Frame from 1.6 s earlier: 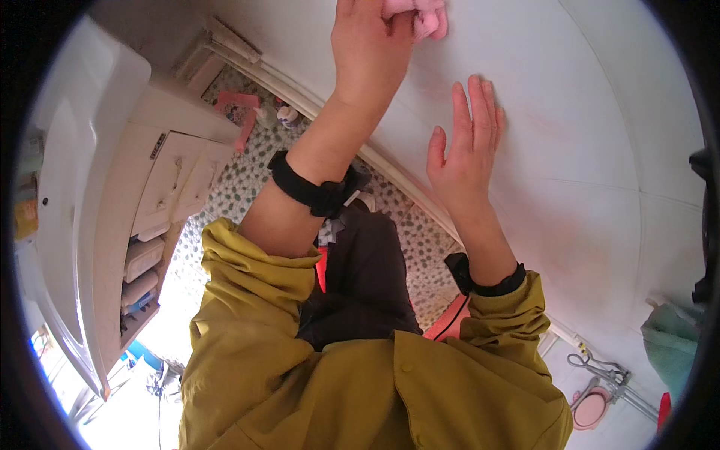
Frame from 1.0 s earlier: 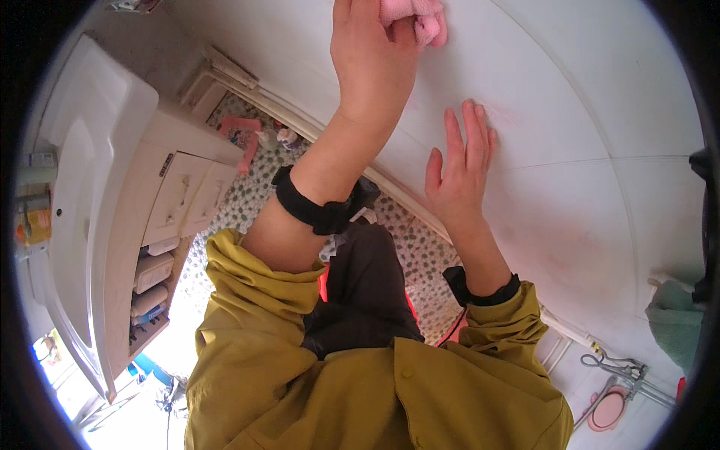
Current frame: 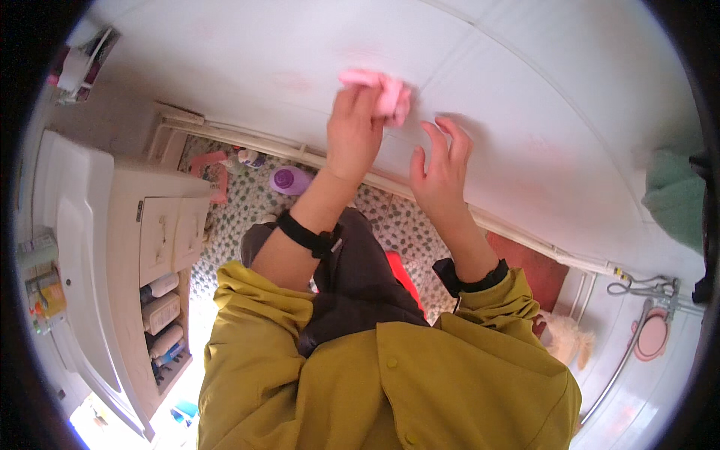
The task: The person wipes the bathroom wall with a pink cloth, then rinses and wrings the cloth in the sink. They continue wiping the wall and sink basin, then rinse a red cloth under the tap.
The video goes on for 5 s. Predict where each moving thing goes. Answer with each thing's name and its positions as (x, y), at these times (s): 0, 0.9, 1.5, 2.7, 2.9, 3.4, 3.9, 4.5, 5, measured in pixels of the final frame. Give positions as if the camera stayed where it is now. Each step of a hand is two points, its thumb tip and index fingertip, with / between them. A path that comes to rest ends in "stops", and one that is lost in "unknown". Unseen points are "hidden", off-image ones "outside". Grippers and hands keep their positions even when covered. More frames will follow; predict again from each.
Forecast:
small pink cloth: (382, 92) (577, 148) (571, 140) (618, 188) (580, 180) (625, 199) (591, 217) (524, 178) (429, 152)
left hand: (376, 111)/(380, 84) (568, 166)/(568, 135) (555, 161)/(545, 147) (578, 194)/(599, 188) (550, 197)/(565, 187) (574, 207)/(587, 201) (495, 204)/(502, 199) (447, 178)/(453, 171) (391, 172)/(395, 163)
right hand: (423, 149)/(427, 123) (557, 164)/(589, 147) (566, 153)/(585, 143) (607, 189)/(622, 188) (561, 197)/(576, 191) (618, 205)/(633, 202) (595, 214)/(601, 213) (516, 179)/(522, 177) (430, 168)/(427, 159)

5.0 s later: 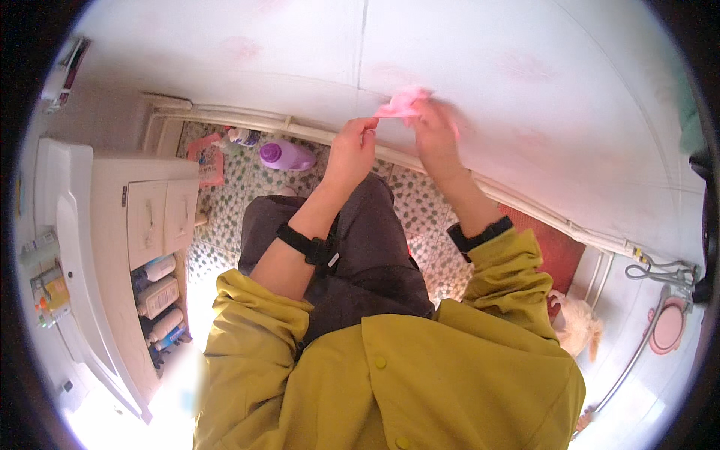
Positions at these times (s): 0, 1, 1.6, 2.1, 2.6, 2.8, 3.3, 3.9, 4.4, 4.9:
small pink cloth: (409, 106) (339, 102) (320, 103) (274, 99) (211, 59) (240, 73) (198, 67) (247, 88) (206, 186) (199, 238)
left hand: (369, 132)/(373, 122) (309, 140)/(311, 131) (289, 141)/(291, 134) (270, 128)/(264, 112) (213, 69)/(200, 52) (240, 83)/(225, 68) (204, 71)/(190, 68) (259, 90)/(251, 78) (184, 184)/(196, 161) (180, 243)/(184, 216)
right hand: (412, 123)/(407, 113) (333, 110)/(327, 102) (313, 113)/(307, 105) (277, 106)/(272, 96) (252, 88)/(250, 71) (284, 98)/(280, 89) (278, 129)/(272, 129) (295, 149)/(289, 149) (335, 162)/(325, 163) (318, 185)/(309, 185)

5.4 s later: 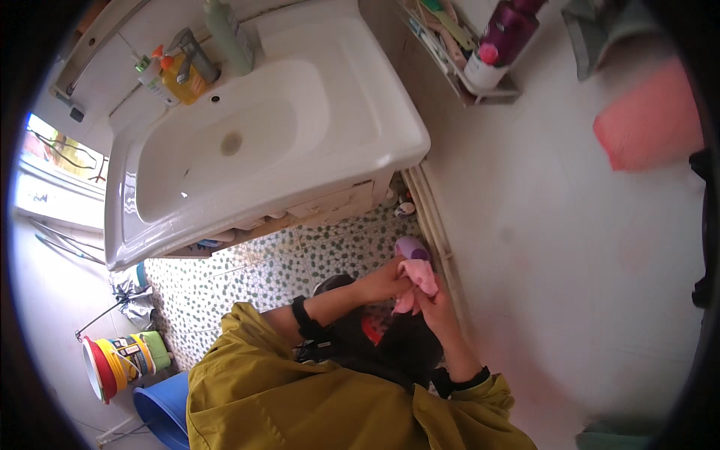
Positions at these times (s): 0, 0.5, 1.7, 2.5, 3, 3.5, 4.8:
small pink cloth: (415, 280) (375, 231) (219, 157) (176, 166) (225, 151) (217, 168) (221, 160)
left hand: (414, 283)/(419, 271) (343, 227)/(348, 211) (179, 172)/(183, 180) (188, 157)/(200, 163) (189, 153)/(202, 163) (196, 170)/(212, 184) (207, 162)/(223, 173)
right hand: (416, 289)/(420, 269) (410, 235)/(407, 220) (270, 143)/(282, 128) (164, 165)/(168, 165) (247, 137)/(252, 136) (214, 172)/(214, 165) (215, 161)/(218, 160)

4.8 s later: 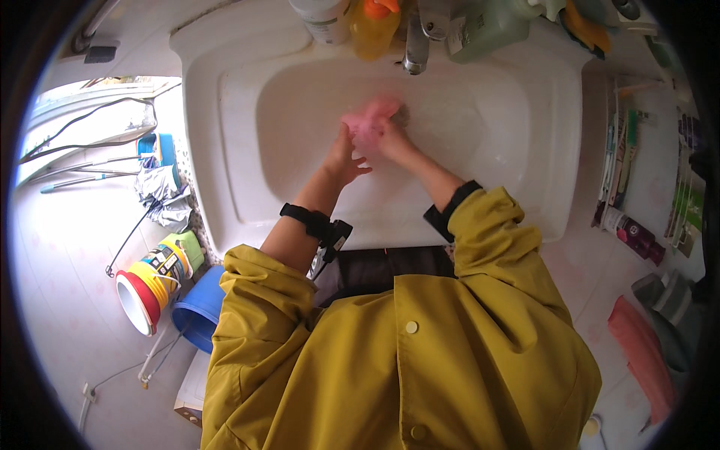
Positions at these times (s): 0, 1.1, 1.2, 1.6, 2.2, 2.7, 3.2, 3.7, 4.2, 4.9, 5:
small pink cloth: (370, 123) (380, 130) (364, 129) (353, 135) (376, 125) (350, 136) (385, 120) (393, 135) (388, 116) (375, 165) (364, 160)
left hand: (353, 124)/(361, 130) (348, 124)/(344, 128) (348, 121)/(355, 129) (358, 118)/(367, 118) (349, 125)/(341, 130) (351, 109)/(363, 118) (349, 127)/(334, 124) (375, 150)/(365, 114) (386, 130)/(401, 115) (363, 173)/(384, 148) (359, 171)/(373, 145)
right hand: (367, 128)/(365, 121) (400, 121)/(402, 116) (372, 128)/(370, 124) (347, 136)/(350, 130) (402, 117)/(406, 118) (342, 144)/(348, 145) (415, 103)/(430, 104) (388, 123)/(387, 124) (375, 138)/(387, 95) (365, 201)/(361, 189) (368, 208)/(363, 194)

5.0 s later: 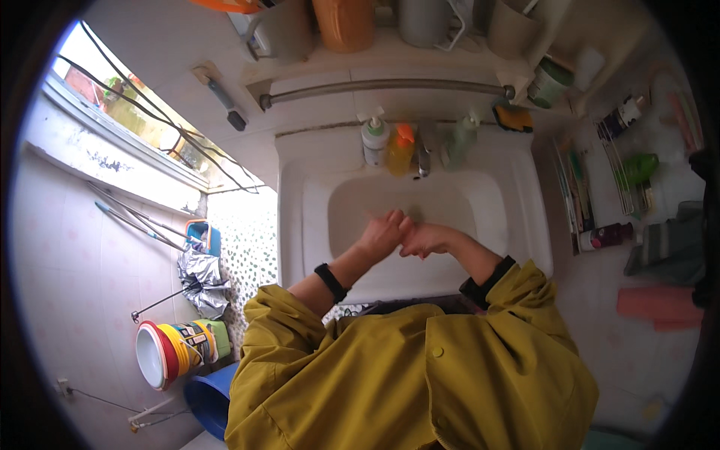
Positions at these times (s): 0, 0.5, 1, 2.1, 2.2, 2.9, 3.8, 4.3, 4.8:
small pink cloth: (403, 227) (411, 222) hidden hidden hidden (480, 276) (671, 350) (598, 323) (579, 361)
left hand: (399, 237)/(407, 219) (408, 232)/(409, 213) (399, 242)/(398, 237) (398, 249)/(395, 244) (399, 248)/(395, 243) (482, 292)/(478, 283) (593, 338)/(593, 334) (608, 318)/(602, 321) (589, 354)/(588, 360)
right hand: (406, 256)/(402, 249) (405, 225)/(406, 219) (400, 248)/(402, 249) (400, 248)/(403, 244) (401, 247)/(403, 241) (479, 283)/(480, 276) (661, 353)/(669, 347) (614, 339)/(613, 328) (615, 321)/(618, 311)

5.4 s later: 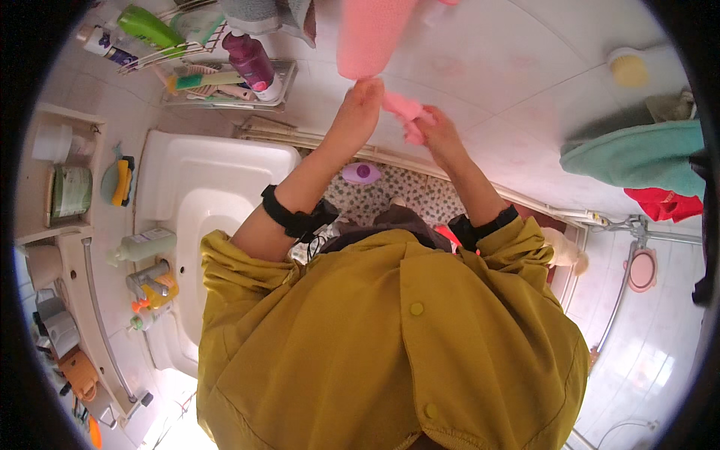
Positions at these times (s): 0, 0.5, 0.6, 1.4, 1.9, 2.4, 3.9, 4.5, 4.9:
small pink cloth: (406, 115) (398, 110) (417, 86) (410, 19) (400, 25) (384, 17) (420, 70) (476, 77) (543, 53)
left hand: (384, 89)/(390, 86) (454, 89)/(460, 79) (463, 105)/(471, 85) (407, 32)/(389, 5) (395, 21)/(384, 14) (372, 12)/outside (429, 69)/(429, 67) (471, 77)/(481, 63) (530, 62)/(540, 52)
right hand: (405, 121)/(402, 113) (409, 109)/(390, 109) (432, 89)/(408, 85) (472, 77)/(457, 76) (457, 75)/(445, 79) (455, 79)/(443, 83) (481, 75)/(477, 62) (503, 92)/(501, 79) (538, 95)/(538, 82)

